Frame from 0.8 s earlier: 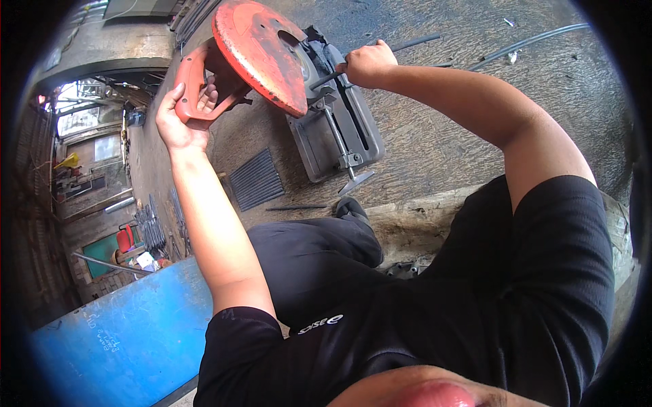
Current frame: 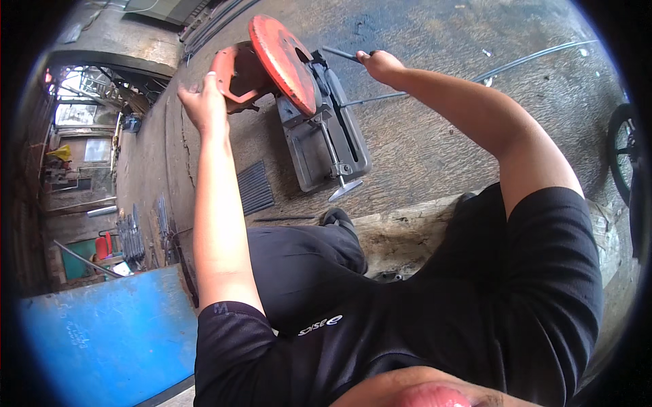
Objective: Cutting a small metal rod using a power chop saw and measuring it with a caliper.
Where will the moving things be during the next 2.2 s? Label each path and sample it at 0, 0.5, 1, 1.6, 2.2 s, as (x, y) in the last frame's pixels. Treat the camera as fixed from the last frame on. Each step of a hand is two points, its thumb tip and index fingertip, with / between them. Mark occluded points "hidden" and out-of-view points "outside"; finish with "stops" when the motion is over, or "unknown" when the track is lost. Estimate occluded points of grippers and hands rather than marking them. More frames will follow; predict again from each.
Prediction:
short metal rod: (365, 60) (250, 152) (200, 259) (238, 144) (264, 141)
chop saw with orange guard and handle: (293, 90) (269, 118) stops
left hand: (211, 72)/(189, 77) (193, 140)/(217, 120) (151, 266)/(152, 257) (205, 132)/(199, 126) (223, 129)/(226, 119)
right hand: (355, 55)/(368, 66) (227, 117)/(240, 147) (222, 261)/(224, 232) (282, 176)/(277, 160) (297, 179)/(294, 152)

